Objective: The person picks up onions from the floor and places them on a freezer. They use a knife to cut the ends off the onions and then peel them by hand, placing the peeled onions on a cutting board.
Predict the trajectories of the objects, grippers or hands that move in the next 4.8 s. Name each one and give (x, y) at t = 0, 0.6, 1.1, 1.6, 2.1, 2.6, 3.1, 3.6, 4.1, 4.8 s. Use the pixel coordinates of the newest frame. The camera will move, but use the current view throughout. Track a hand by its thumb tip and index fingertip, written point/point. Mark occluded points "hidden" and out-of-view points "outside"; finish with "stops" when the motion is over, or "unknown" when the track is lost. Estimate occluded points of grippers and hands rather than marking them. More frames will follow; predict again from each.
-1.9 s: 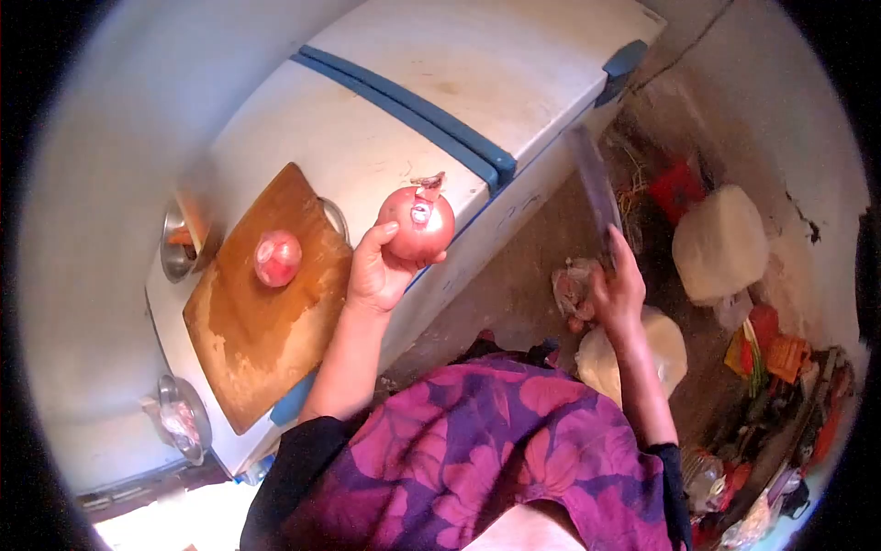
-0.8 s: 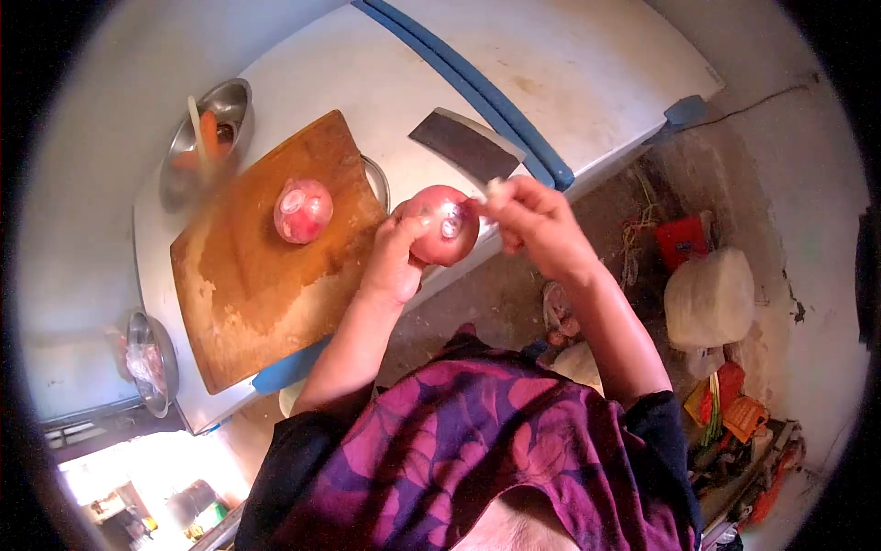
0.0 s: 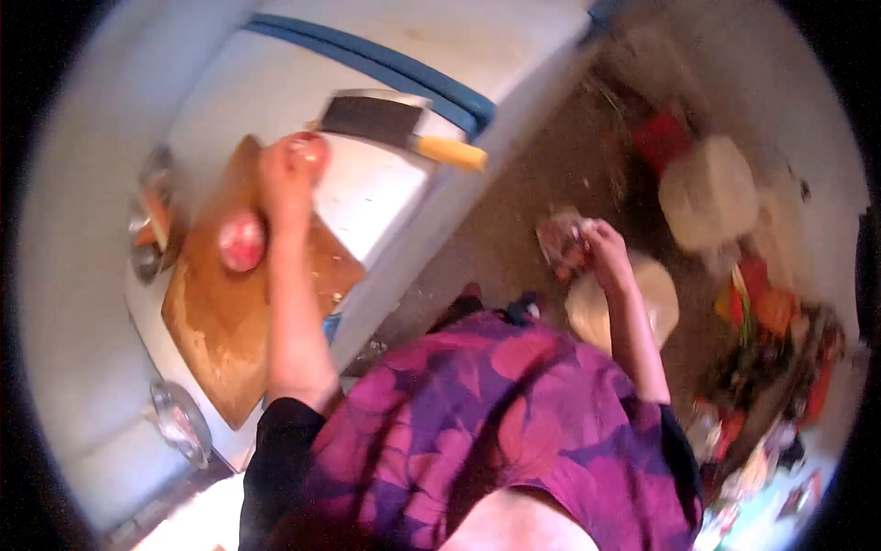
large red onion: (573, 257) (573, 257) (573, 257) (573, 257) (570, 256) (574, 259) (566, 250) (523, 310) (523, 322) (521, 321)
small red onion: (563, 273) (563, 273) (563, 273) (563, 273) (563, 273) (563, 273) (563, 273) (563, 273) (562, 274) (559, 319)
scrap of onion skin: (586, 226) (595, 313) (588, 253) hidden hidden hidden hidden hidden hidden hidden
left hand: (298, 153)/(289, 137) (529, 282)/(528, 267) (509, 319)/(505, 309) (514, 323)/(512, 314) (524, 333)/(520, 327) (526, 336)/(518, 334) (534, 327)/(527, 327) (528, 314)/(516, 312) (531, 317)/(523, 318) (526, 315)/(526, 318)
right hand: (581, 226)/(580, 231) (593, 309)/(594, 314) (590, 257)/(590, 260) (562, 282)/(562, 281) (569, 258)/(573, 250) (571, 257)/(576, 247) (571, 249)/(572, 244) (533, 301)/(521, 299) (560, 271)/(562, 270) (557, 316)/(559, 320)

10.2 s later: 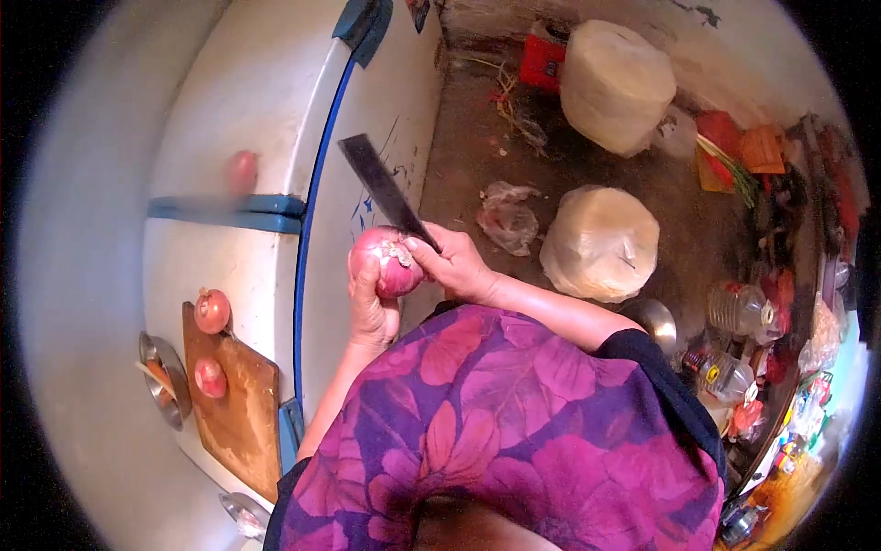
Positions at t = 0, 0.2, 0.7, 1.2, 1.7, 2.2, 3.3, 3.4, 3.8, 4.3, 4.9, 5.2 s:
cleaver with wooden handle: (388, 193) (366, 199) (402, 187) (384, 249) (378, 299) (387, 291) (474, 206) (478, 208) (491, 209) (496, 210) (353, 211) (324, 253)
large red onion: (385, 262) (378, 264) (379, 250) (380, 212) (387, 225) (391, 225) (302, 271) (270, 268) (233, 263) (220, 268) stops
small red onion: (242, 172) (242, 172) (242, 172) (242, 172) (242, 172) (242, 172) (242, 172) (242, 172) (242, 172) (246, 166) (330, 168) (355, 181)
left hand: (365, 259)/(376, 236) (346, 249)/(368, 237) (353, 253)/(370, 224) (372, 250)/(387, 209) (377, 261)/(391, 209) (386, 265)/(396, 205) (269, 277)/(288, 245) (245, 273)/(256, 243) (220, 256)/(219, 253) (250, 181)/(235, 157) (297, 190)/(316, 159) (321, 203)/(341, 168)
right hand: (408, 242)/(402, 231) (399, 244)/(398, 231) (470, 211)/(447, 179) (469, 253)/(436, 223) (464, 272)/(428, 253) (469, 269)/(438, 249) (499, 235)/(498, 222) (506, 240)/(504, 230) (513, 238)/(514, 232) (516, 245)/(516, 238) (435, 218)/(401, 186) (413, 242)/(378, 211)

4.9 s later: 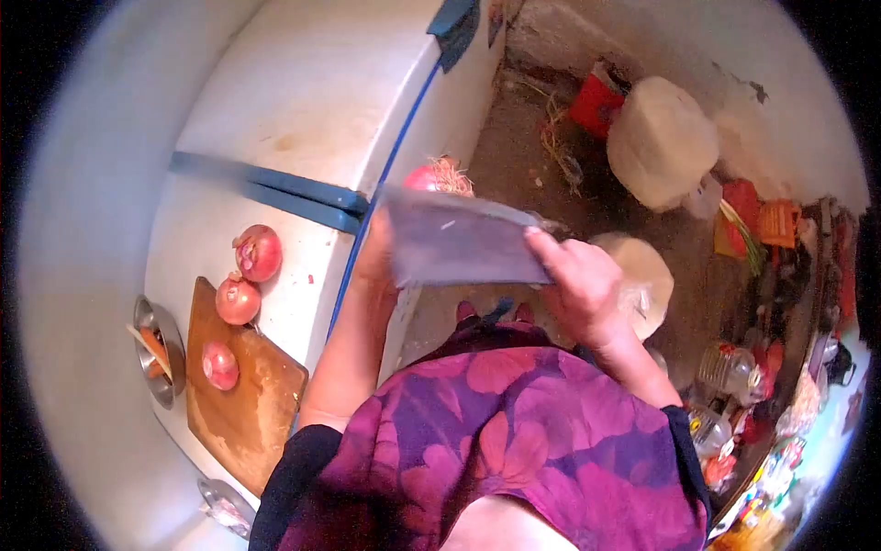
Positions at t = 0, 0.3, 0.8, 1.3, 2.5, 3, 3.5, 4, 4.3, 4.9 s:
cleaver with wooden handle: (468, 241) (439, 283) (458, 288) (500, 238) (497, 186) (423, 300) (459, 282) (554, 247) (443, 151) (283, 169)
small red onion: (436, 183) (466, 206) (483, 209) (470, 234) (469, 253) (449, 234) (457, 237) (399, 274) (337, 337) (286, 399)
left hand: (414, 203)/(427, 170) (445, 227)/(457, 190) (474, 230)/(486, 193) (485, 260)/(488, 214) (483, 276)/(461, 226) (449, 256)/(466, 231) (455, 270)/(470, 241) (387, 298)/(392, 243) (322, 357)/(325, 313) (271, 419)/(265, 386)
right hand: (549, 268)/(533, 233) (535, 291)/(515, 256) (552, 291)/(539, 254) (565, 258)/(552, 232) (497, 263)/(502, 232) (515, 310)/(494, 281) (532, 289)/(518, 263) (561, 266)/(561, 245) (495, 210)/(486, 172) (312, 182)/(299, 166)

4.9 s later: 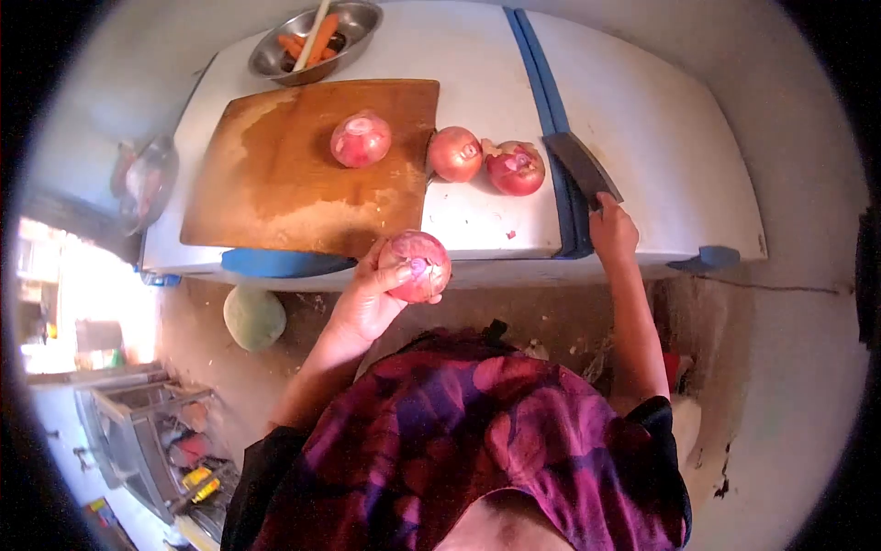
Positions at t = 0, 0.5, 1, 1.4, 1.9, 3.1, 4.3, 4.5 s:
small red onion: (414, 267) (504, 250) (451, 229) (372, 223) (401, 268) (507, 359) (486, 321) (482, 324)
left hand: (404, 267)/(420, 236) (479, 238)/(502, 228) (441, 250)/(439, 214) (366, 232)/(376, 197) (410, 296)/(419, 266) (512, 383)/(515, 334) (483, 345)/(483, 295) (482, 350)/(482, 301)
right hand: (593, 212)/(600, 194) (518, 278)/(515, 214) (494, 202)/(459, 229) (393, 222)/(394, 189) (436, 296)/(443, 290) (528, 378)/(537, 370) (511, 345)/(520, 344) (506, 346)/(515, 346)

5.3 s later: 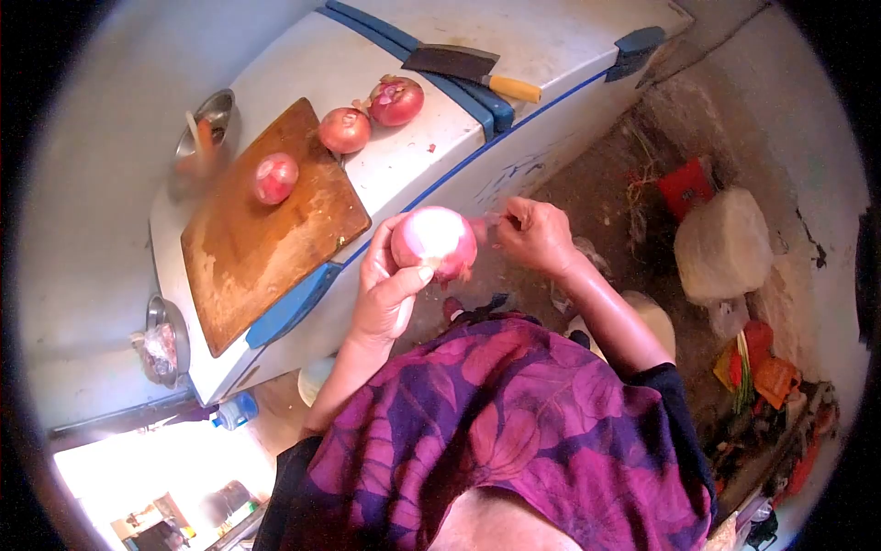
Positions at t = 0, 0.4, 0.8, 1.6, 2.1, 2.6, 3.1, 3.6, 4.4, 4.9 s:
small red onion: (434, 244) (441, 240) (453, 243) (481, 243) (492, 223) (508, 239) (493, 239) (499, 223) (500, 226) (497, 239)
left hand: (428, 267)/(413, 214) (461, 265)/(421, 225) (476, 264)/(429, 227) (474, 269)/(464, 213) (512, 242)/(469, 191) (514, 259)/(501, 205) (490, 257)/(478, 205) (521, 242)/(488, 199) (523, 243)/(487, 199) (521, 258)/(484, 211)
right hand: (497, 219)/(511, 220) (479, 242)/(486, 232) (484, 238)/(489, 233) (532, 222)/(535, 223) (521, 237)/(531, 236) (529, 243)/(533, 243) (550, 226)/(550, 227) (534, 227)/(541, 220) (534, 225)/(534, 222) (530, 225)/(529, 226)

